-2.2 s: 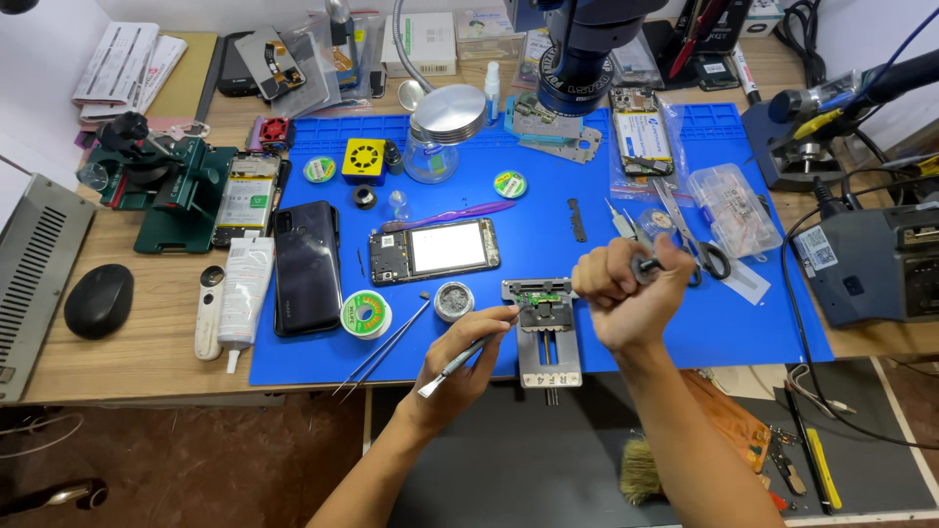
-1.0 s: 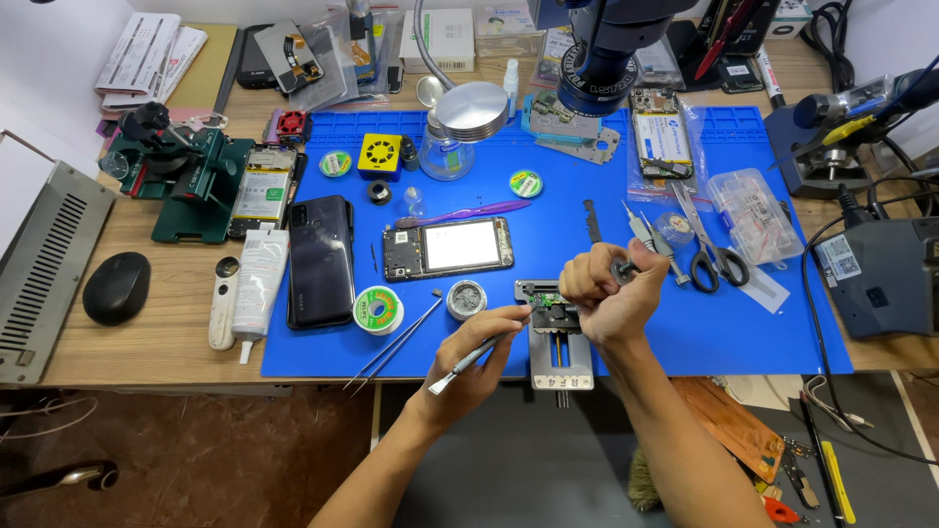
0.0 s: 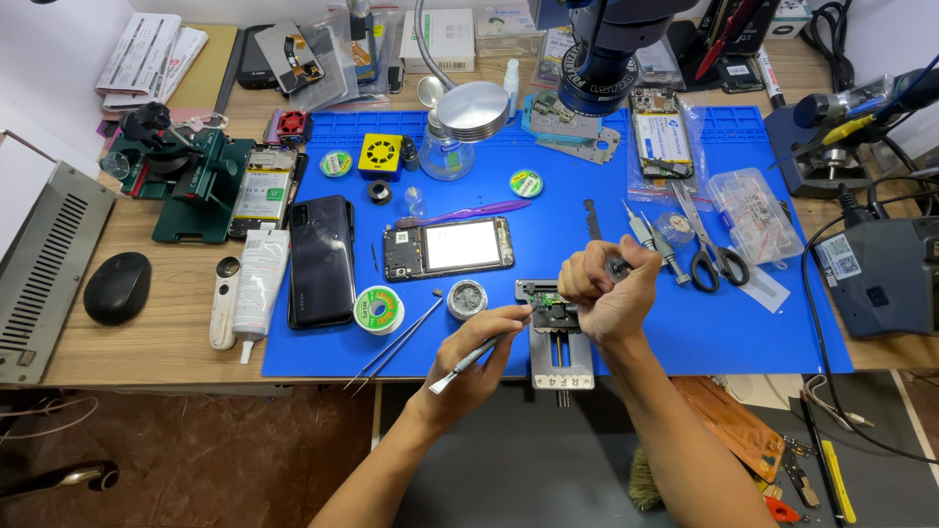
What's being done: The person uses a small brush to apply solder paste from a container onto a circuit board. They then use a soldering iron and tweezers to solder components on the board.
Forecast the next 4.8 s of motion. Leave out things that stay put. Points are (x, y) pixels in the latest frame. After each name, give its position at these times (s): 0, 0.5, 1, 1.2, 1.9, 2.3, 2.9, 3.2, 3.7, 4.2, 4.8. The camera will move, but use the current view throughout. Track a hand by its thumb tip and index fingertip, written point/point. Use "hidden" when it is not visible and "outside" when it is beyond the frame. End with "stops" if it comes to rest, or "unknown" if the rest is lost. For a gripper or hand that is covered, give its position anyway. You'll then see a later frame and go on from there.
slim silver blade tool: (469, 359) (472, 360) (481, 375) (484, 368) (494, 382) (492, 383) (491, 392) (493, 384) (489, 387) (510, 402) (506, 392)
flux syringe with purple label: (615, 268) (620, 225) (648, 271) stops
soldering iron with green grip: hidden hidden outside outside outside outside outside outside outside outside (635, 317)
left hand: (518, 329)/(526, 326) (522, 334)/(529, 330) (527, 351)/(542, 349) (526, 355)/(537, 344) (529, 361)/(540, 351) (519, 367)/(529, 355) (525, 370)/(530, 360) (524, 366)/(530, 355) (524, 367)/(533, 358) (530, 370)/(548, 358) (533, 363)/(540, 346)
right hand: (626, 238)/(613, 286) (631, 228)/(610, 233) (782, 287)/(767, 279) outside outside outside outside outside outside outside (613, 315)/(608, 304)

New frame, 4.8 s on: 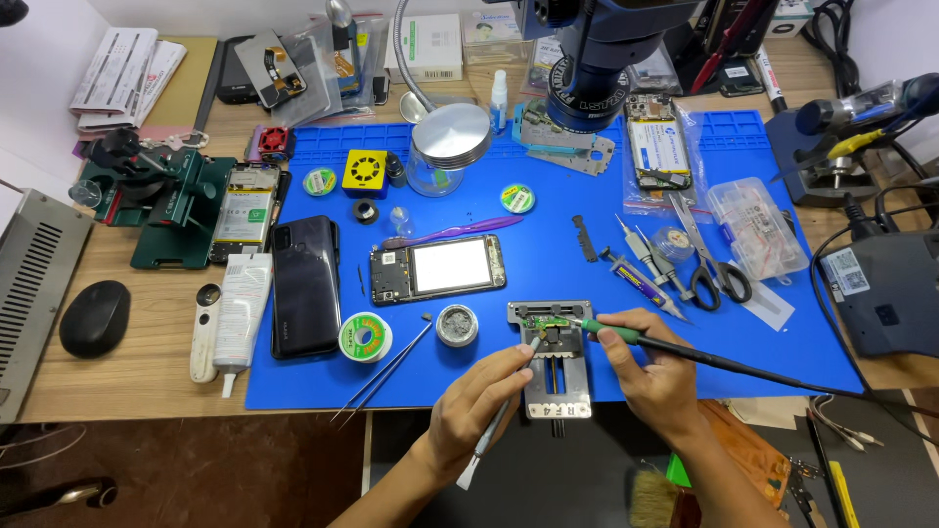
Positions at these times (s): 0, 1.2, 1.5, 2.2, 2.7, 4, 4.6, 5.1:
soldering iron with green grip: (628, 336) (614, 340) stops
right hand: (606, 333)/(601, 321) (589, 341)/(585, 326) (586, 342)/(582, 326) stops

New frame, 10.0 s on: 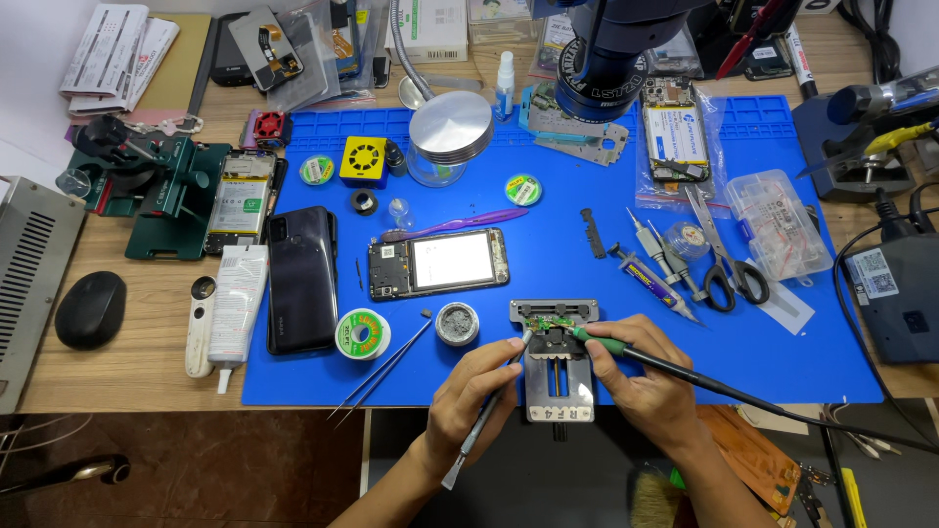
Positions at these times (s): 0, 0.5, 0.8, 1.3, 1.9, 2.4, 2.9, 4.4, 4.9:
slim silver blade tool: (486, 412) (486, 412) (486, 412) (486, 411) (486, 411) (487, 411) (487, 412) (478, 420) (453, 430)
left hand: (516, 377)/(517, 367) (516, 378)/(518, 368) (516, 378)/(518, 368) (515, 377)/(516, 367) (515, 377)/(516, 367) (516, 377)/(517, 367) (515, 380)/(520, 369) (514, 383)/(523, 375) (490, 390)/(489, 385)
right hand: (591, 346)/(587, 329) (590, 347)/(586, 330) (588, 347)/(585, 329) (586, 347)/(583, 329) (588, 346)/(585, 329) (592, 347)/(588, 330) (615, 349)/(605, 334) outside (587, 390)/(635, 347)

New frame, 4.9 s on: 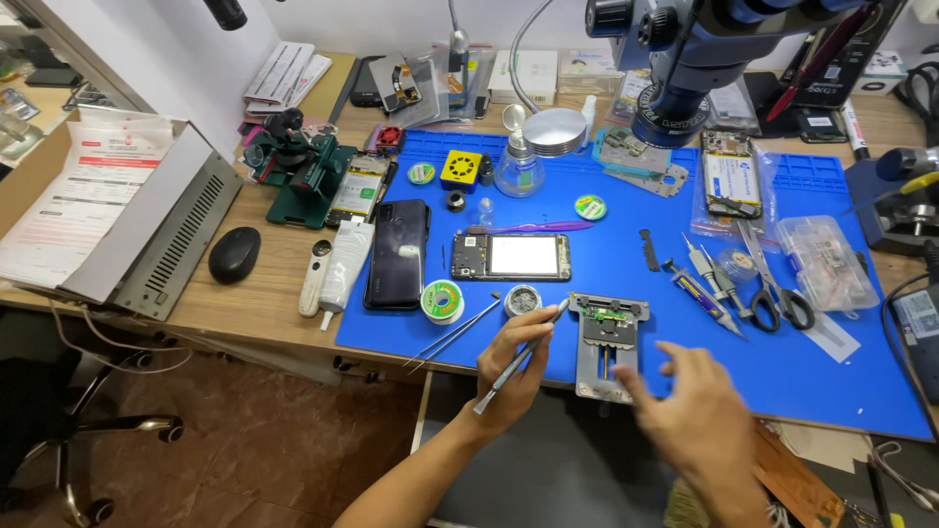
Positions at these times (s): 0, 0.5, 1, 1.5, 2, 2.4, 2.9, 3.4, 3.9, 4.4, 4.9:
slim silver blade tool: (516, 362) (517, 358) (520, 357) (513, 358) (512, 354) (518, 352) (516, 352) (517, 352) (514, 353) (526, 345) (528, 343)
metal clamp holder with circuit board: (607, 348) (631, 324) (645, 201) (629, 201) (629, 204) (635, 207) (635, 207) (634, 208) (637, 209) (647, 221) (647, 221)
right hand: (631, 362)/(676, 341) (612, 364)/(665, 306) (617, 224)/(677, 208) (599, 220)/(662, 216) (595, 225)/(655, 225) (602, 228)/(658, 228) (604, 228)/(661, 226) (604, 228)/(661, 225) (602, 224)/(667, 222) outside outside

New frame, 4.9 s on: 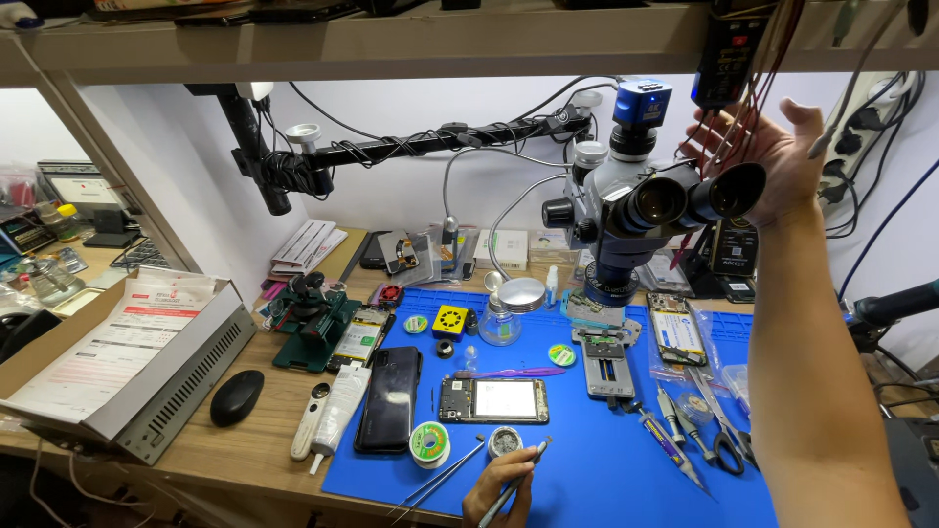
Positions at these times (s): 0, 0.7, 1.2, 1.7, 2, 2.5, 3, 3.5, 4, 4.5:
slim silver blade tool: (515, 483) (518, 480) (516, 482) (516, 482) (515, 482) (517, 482) (507, 498) stops
silver gooseneck lamp: (522, 293) (522, 293) (522, 293) (522, 293) (522, 293) (522, 293) (522, 293) (539, 307) (567, 327) (561, 327)
right hand: (769, 110)/(722, 110) (652, 150)/(629, 138) (650, 150)/(629, 138) (651, 147)/(628, 137) (651, 147)/(630, 138) (652, 149)/(633, 138) (790, 272)/(756, 289) (523, 327)/(526, 309) (552, 342)/(569, 329) (554, 341)/(561, 319)

